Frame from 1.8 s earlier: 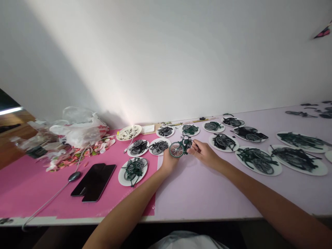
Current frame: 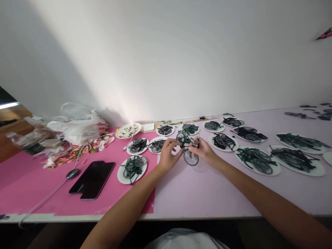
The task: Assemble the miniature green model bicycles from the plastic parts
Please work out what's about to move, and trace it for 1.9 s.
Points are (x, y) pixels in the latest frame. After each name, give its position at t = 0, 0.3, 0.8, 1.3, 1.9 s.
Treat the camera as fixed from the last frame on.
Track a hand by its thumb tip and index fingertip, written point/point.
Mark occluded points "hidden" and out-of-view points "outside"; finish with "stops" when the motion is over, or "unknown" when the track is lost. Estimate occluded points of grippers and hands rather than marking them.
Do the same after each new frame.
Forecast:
left hand: (183, 149)/(182, 146) (177, 151)/(178, 139) (177, 141)/(177, 143) (176, 144)/(176, 144) (178, 145)/(179, 145)

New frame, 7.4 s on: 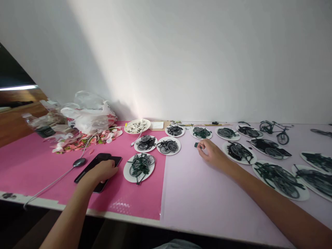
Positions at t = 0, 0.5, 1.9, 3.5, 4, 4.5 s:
white paper plate: (139, 168) (139, 168) (139, 168) (143, 165) (144, 165) (153, 168)
bunch of green and black bicycle parts: (141, 166) (141, 166) (141, 166) (144, 164) (145, 163) (154, 167)
left hand: (114, 168)/(113, 173) (106, 161)/(103, 167) (122, 163)/(123, 164) (151, 170)/(139, 155) (152, 170)/(139, 155) (159, 178)/(150, 158)

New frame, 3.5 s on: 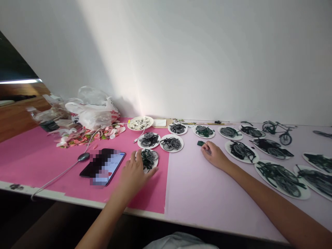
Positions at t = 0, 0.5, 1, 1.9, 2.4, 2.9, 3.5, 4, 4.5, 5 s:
white paper plate: (147, 161) (147, 161) (157, 164) (198, 162) (197, 162) (197, 160) (193, 155) (181, 135) (204, 144) (307, 136)
bunch of green and black bicycle parts: (148, 160) (149, 159) (158, 163) (200, 160) (198, 160) (198, 158) (203, 157) (203, 164) stops
small screwdriver: (205, 147) (206, 147) (206, 146) (218, 148) (212, 150) (212, 150) (211, 151) (213, 149) (224, 140) outside
left hand: (154, 166)/(142, 151) (155, 166)/(143, 151) (162, 174)/(153, 154) (205, 181)/(194, 149) (189, 151)/(185, 156) (183, 154)/(179, 161) (182, 145)/(178, 149) (172, 132)/(168, 139) (198, 154)/(191, 154) (207, 181)/(206, 159)
right hand: (203, 149)/(209, 151) (202, 149)/(209, 150) (203, 148)/(209, 150) (214, 154)/(220, 152) (203, 154)/(215, 155) (203, 155)/(214, 155) (203, 155)/(213, 156) (204, 149)/(214, 155) (215, 139)/(226, 142) (330, 134)/outside

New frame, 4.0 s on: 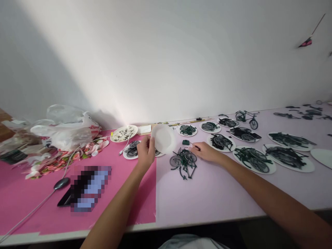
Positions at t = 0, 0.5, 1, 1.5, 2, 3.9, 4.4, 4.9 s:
white paper plate: (163, 139) (187, 143) (263, 120) hidden hidden hidden hidden hidden
bunch of green and black bicycle parts: (184, 162) (184, 162) (187, 162) (188, 160) (189, 159) (188, 154) (186, 155) (189, 154)
small screwdriver: (196, 147) (204, 136) (305, 123) hidden hidden hidden hidden (193, 145)
left hand: (154, 138)/(152, 145) (182, 155)/(176, 156) (195, 178)/(191, 157) (194, 172)/(191, 154) (194, 172)/(193, 156) (190, 171)/(187, 146) (187, 168)/(182, 144) (184, 161)/(183, 143)
right hand: (188, 148)/(198, 152) (195, 137)/(206, 137) (277, 116)/(301, 125) unknown

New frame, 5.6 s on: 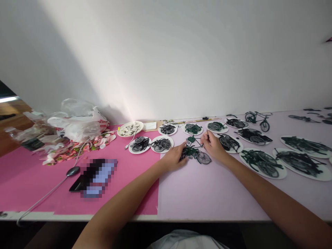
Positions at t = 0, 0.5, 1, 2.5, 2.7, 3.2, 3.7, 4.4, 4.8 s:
small screwdriver: (207, 137) (205, 137) (205, 137) (203, 147) stops
left hand: (188, 160)/(188, 142) (188, 159)/(189, 144) (188, 160)/(190, 147) (187, 160)/(191, 151) stops
right hand: (201, 136)/(207, 140) (197, 140)/(205, 141) (198, 143)/(205, 140) (197, 151)/(202, 149) (197, 151)/(202, 149) (196, 150)/(200, 148) stops

